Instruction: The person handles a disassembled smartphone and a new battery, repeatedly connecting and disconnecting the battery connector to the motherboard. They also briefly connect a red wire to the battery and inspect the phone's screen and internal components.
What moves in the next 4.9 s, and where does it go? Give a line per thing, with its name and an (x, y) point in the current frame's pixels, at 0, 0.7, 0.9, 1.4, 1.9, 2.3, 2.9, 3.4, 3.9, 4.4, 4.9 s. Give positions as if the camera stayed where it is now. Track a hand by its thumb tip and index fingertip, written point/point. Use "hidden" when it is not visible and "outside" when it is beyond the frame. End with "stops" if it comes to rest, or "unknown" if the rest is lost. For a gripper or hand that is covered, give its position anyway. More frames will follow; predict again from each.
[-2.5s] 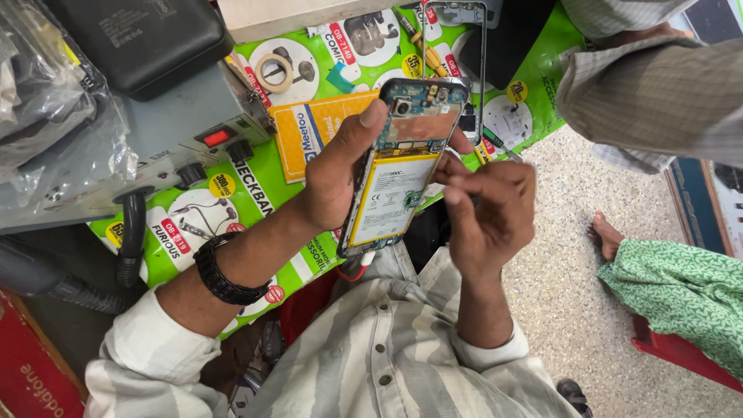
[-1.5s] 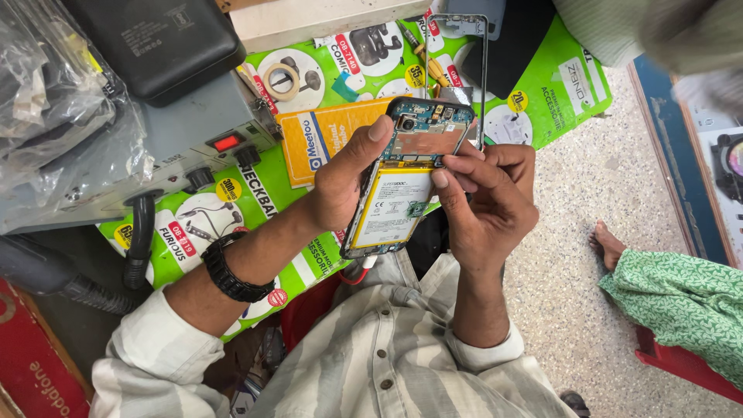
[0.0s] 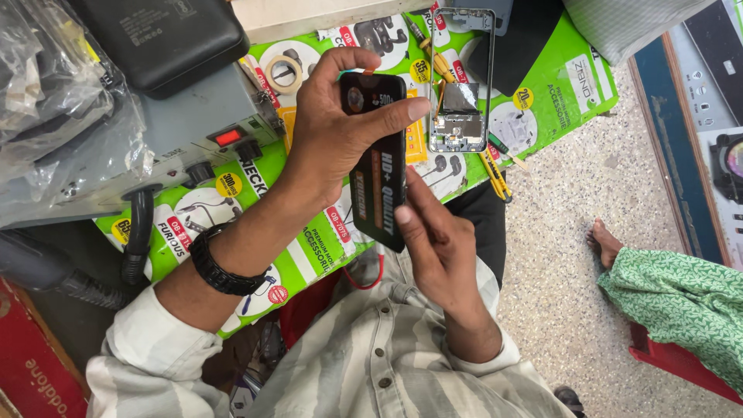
disassembled smartphone with exposed battery: (376, 160) (353, 117) (359, 117) (358, 116) (422, 169) (420, 171) (419, 177) (416, 177) (419, 183) stops
red charging cable with white plug: (378, 269) (421, 207) (422, 216) (452, 222) (460, 224) (487, 191) (476, 193) (468, 199) (478, 188) (482, 206) (482, 200)
left hand: (418, 112)/(381, 66) (269, 68)/(328, 15) (285, 67)/(345, 17) (269, 66)/(383, 48) (382, 113)/(470, 127) (389, 114)/(470, 120) (392, 112)/(472, 139) (395, 104)/(470, 146) (403, 119)/(472, 146) (404, 130)/(456, 142) (404, 145)/(438, 126)
right hand: (404, 211)/(404, 170) (415, 213)/(419, 203) (408, 211)/(422, 201) (436, 211)/(444, 200) (472, 177)/(482, 167) (453, 169)/(465, 153) (444, 174)/(451, 164) (439, 176)/(447, 159) (442, 179)/(454, 173) (443, 185)/(448, 171) (436, 193)/(455, 185)

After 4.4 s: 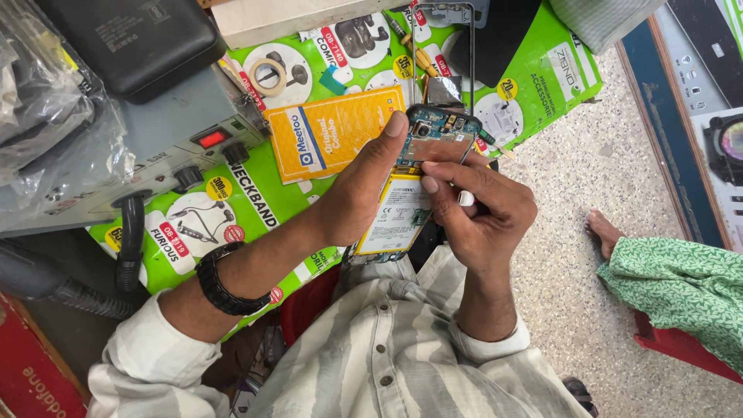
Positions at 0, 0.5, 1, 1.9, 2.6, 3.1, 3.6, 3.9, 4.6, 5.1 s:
red charging cable with white plug: (467, 199) (468, 193) (461, 203) (505, 158) (477, 156) (475, 159) (469, 159) (479, 161) (470, 155) (472, 157)
left hand: (384, 126)/(440, 136) (386, 141)/(421, 121) (388, 150)/(416, 129) (383, 128)/(446, 163) (395, 144)/(456, 159) (396, 138)/(458, 175) (396, 132)/(450, 109) (383, 128)/(456, 112) (395, 145)/(442, 104) (374, 119)/(457, 146)
right hand: (427, 180)/(431, 166) (423, 189)/(440, 179) (420, 182)/(429, 172) (441, 188)/(498, 132) (429, 182)/(439, 157) (426, 174)/(437, 145) (421, 167)/(430, 151) (441, 182)/(437, 167) (431, 180)/(432, 162) (449, 184)/(433, 158)

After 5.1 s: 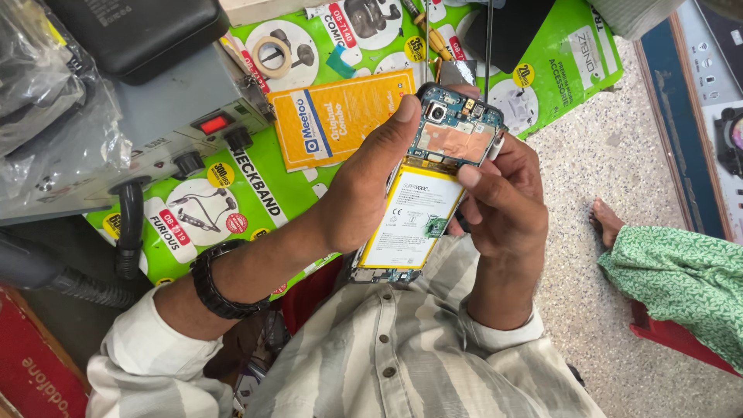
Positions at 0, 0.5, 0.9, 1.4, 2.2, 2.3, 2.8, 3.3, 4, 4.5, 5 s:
disassembled smartphone with exposed battery: (428, 185) (428, 185) (433, 187) (435, 194) (436, 186) (432, 186) (429, 185) (437, 189) (391, 140) (360, 127) (346, 134)
red charging cable with white plug: (496, 147) (496, 150) (507, 156) (507, 153) (506, 149) (502, 150) (502, 153) (511, 156) (487, 170) (446, 220) (429, 229)
left hand: (398, 102)/(482, 135) (412, 114)/(478, 102) (416, 119)/(482, 100) (426, 135)/(479, 106) (424, 124)/(477, 101) (423, 124)/(482, 100) (404, 116)/(470, 85) (414, 125)/(474, 95) (321, 60)/(408, 49) (332, 59)/(350, 31) (284, 73)/(331, 63)
right hand: (470, 175)/(453, 147) (456, 174)/(446, 155) (464, 180)/(462, 144) (470, 189)/(456, 156) (463, 177)/(449, 145) (458, 174)/(445, 146) (488, 188)/(465, 146) (478, 183)/(467, 146) (509, 169)/(477, 121) (440, 222)/(458, 211) (419, 231)/(441, 226)

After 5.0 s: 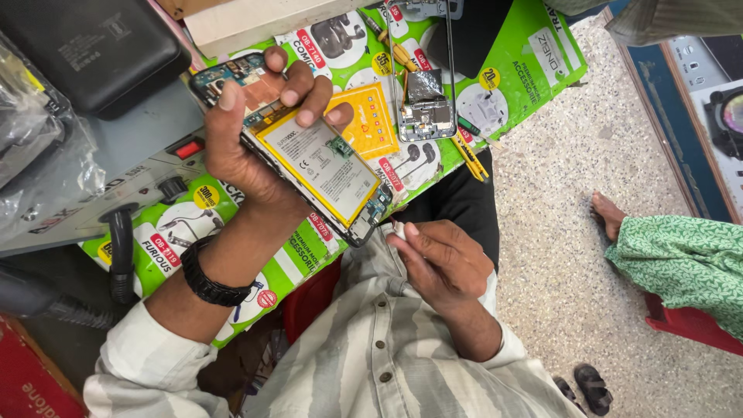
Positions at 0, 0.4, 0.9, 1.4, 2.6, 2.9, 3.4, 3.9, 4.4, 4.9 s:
disassembled smartphone with exposed battery: (296, 145) (293, 145) (301, 145) (305, 134) (353, 153) (366, 136) (351, 132) (351, 134) (366, 118) (369, 122)
red charging cable with white plug: (398, 230) (391, 224) (394, 219) (398, 215) (410, 228) (413, 231) (392, 221) (381, 222) stops
left hand: (223, 94)/(275, 80) (235, 105)/(270, 80) (262, 136)/(278, 81) (263, 128)/(276, 72) (344, 96)/(348, 81) (335, 74)/(338, 82) (334, 75)/(320, 93) (339, 78)/(312, 88) (285, 42)/(325, 75) (291, 49)/(330, 75)
right hand: (390, 233)/(409, 226) (381, 229)/(401, 218) (392, 221)/(408, 218) (383, 207)/(402, 192) (350, 229)/(367, 166) (413, 174)/(355, 145) (399, 165)/(340, 151) (397, 162)/(341, 155) (417, 153)/(361, 134) (419, 157)/(364, 137)

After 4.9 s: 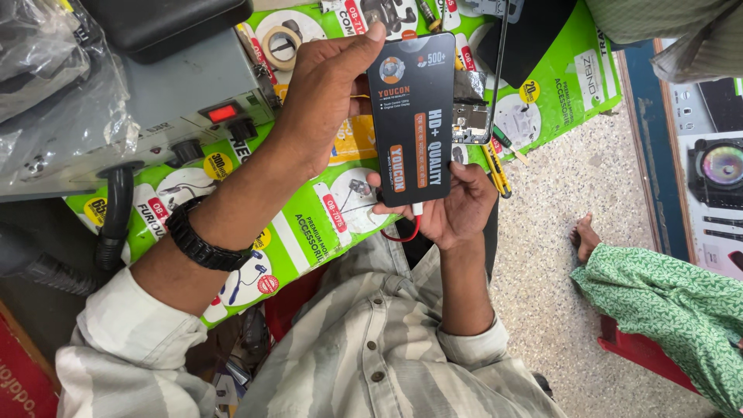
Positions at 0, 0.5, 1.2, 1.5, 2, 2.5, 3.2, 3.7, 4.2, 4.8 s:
disassembled smartphone with exposed battery: (412, 120) (412, 125) (404, 126) (385, 129) (384, 123) (402, 118) stops
red charging cable with white plug: (418, 218) (415, 223) (415, 224) (415, 225) (431, 200) (425, 200) (427, 183) (465, 215) (411, 228) (462, 239)
left hand: (373, 29)/(401, 65) (379, 37)/(401, 72) (370, 38)/(393, 70) (407, 73)/(355, 58) (364, 85)/(336, 54) (423, 263)/(386, 243) (351, 260)/(353, 255) (373, 285)/(380, 270) (369, 268)/(370, 246) (382, 257)/(395, 237)
right hand: (461, 163)/(405, 134) (458, 166)/(402, 138) (454, 163)/(396, 139) (446, 172)/(390, 149) (422, 203)/(431, 192) (417, 200)/(427, 184) (424, 181)/(430, 170) (445, 194)/(443, 189) (435, 181)/(444, 185) (489, 196)/(474, 178)

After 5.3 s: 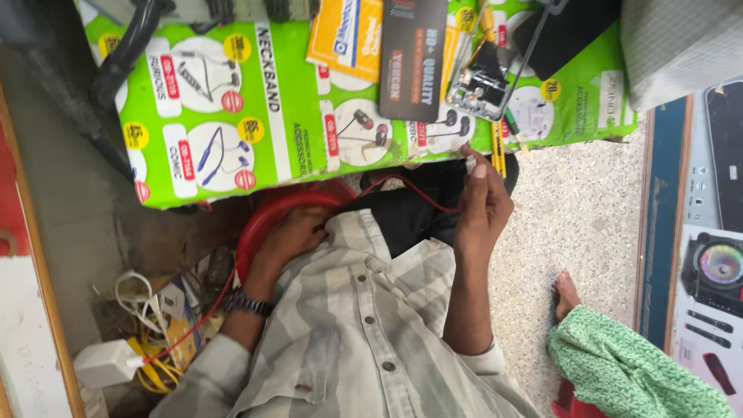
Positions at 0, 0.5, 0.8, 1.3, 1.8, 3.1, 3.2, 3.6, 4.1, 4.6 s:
red charging cable with white plug: (447, 208) (444, 210) (443, 210) (464, 158) (444, 149) (433, 134) (432, 137) stops
intact black smartphone: hidden hidden hidden hidden (422, 1) outside outside outside stops
left hand: (324, 232)/(330, 221) (300, 237)/(310, 224) (306, 238)/(320, 211) (268, 263)/(260, 250) (418, 5)/outside outside outside outside/(538, 3) outside/(528, 16) outside
right hand: (482, 169)/(468, 151) (476, 169)/(461, 152) (470, 171)/(456, 156) (465, 164)/(462, 144) (452, 157)/(446, 136) (432, 140)/(436, 135) (432, 144)/(438, 138) stops

